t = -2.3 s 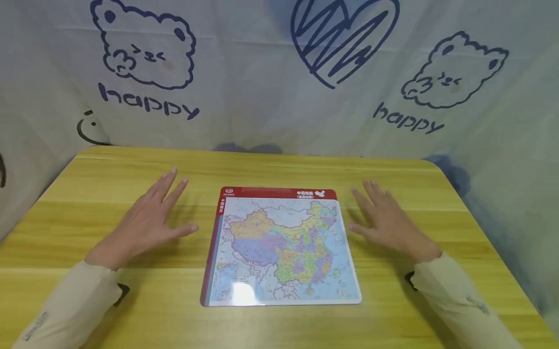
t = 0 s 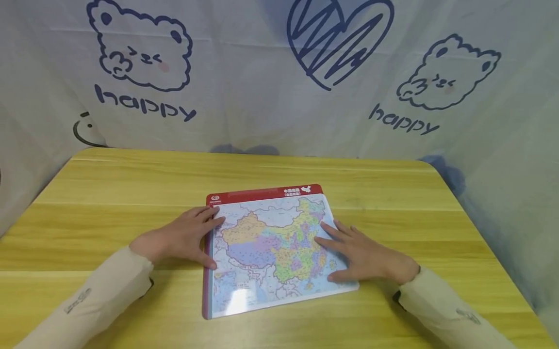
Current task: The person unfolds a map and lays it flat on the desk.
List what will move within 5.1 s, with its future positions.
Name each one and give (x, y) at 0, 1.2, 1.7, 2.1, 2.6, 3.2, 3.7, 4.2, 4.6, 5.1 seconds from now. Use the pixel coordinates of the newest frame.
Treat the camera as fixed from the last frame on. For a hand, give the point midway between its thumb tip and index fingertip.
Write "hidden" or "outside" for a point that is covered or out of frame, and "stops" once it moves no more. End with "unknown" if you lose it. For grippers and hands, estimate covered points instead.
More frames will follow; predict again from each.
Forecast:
folding map of China: (274, 248) (272, 250) (271, 249) (270, 250) (268, 249) (269, 245) (272, 241) (277, 238) (281, 234) (282, 230)
left hand: (223, 239) (225, 258) (218, 239) (221, 224) (216, 228) (216, 233) (217, 242) (223, 254) (231, 269) (234, 274)
right hand: (318, 253) (314, 230) (318, 227) (327, 238) (330, 246) (329, 234) (327, 218) (323, 205) (315, 196) unknown

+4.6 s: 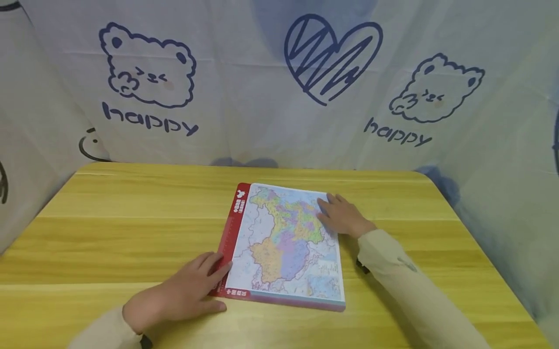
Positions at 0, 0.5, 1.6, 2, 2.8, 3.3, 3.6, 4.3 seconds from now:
left hand: (231, 278) (234, 283) (235, 254) (236, 260) unknown

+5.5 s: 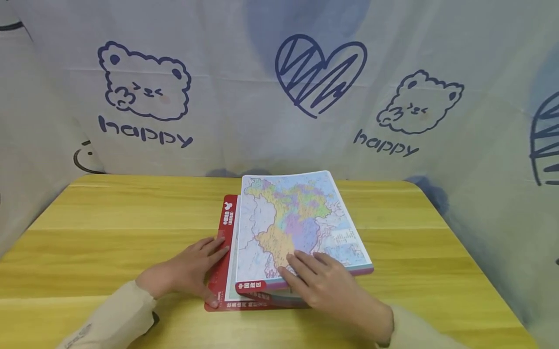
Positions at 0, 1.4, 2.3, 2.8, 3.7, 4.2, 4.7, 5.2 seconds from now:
folding map of China: (287, 239) (292, 231) (289, 227) (287, 224) (295, 215) (298, 211) (305, 214) (314, 219)
left hand: (227, 269) (210, 268) (194, 266) (183, 266) (170, 264) (161, 263) stops
right hand: (283, 267) (313, 243) (332, 230) (348, 223) (370, 220) (386, 222) (402, 225) (420, 231)

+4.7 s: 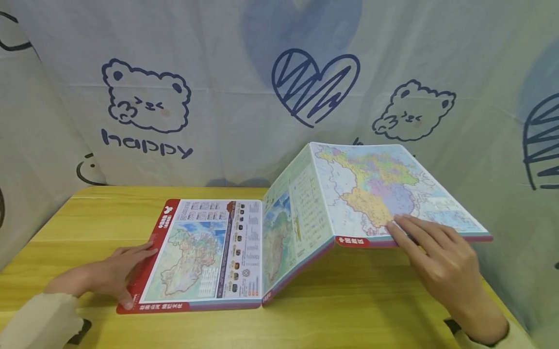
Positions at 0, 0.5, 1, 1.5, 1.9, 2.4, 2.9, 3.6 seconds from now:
folding map of China: (295, 221) (304, 226) (302, 229) (305, 233) (306, 237) (305, 240) (303, 244) (302, 245)
left hand: (154, 270) (154, 270) (147, 269) (148, 269) (147, 268) (145, 269) stops
right hand: (387, 231) (406, 236) (409, 240) (412, 246) (414, 253) (408, 262) (397, 269) (400, 279)

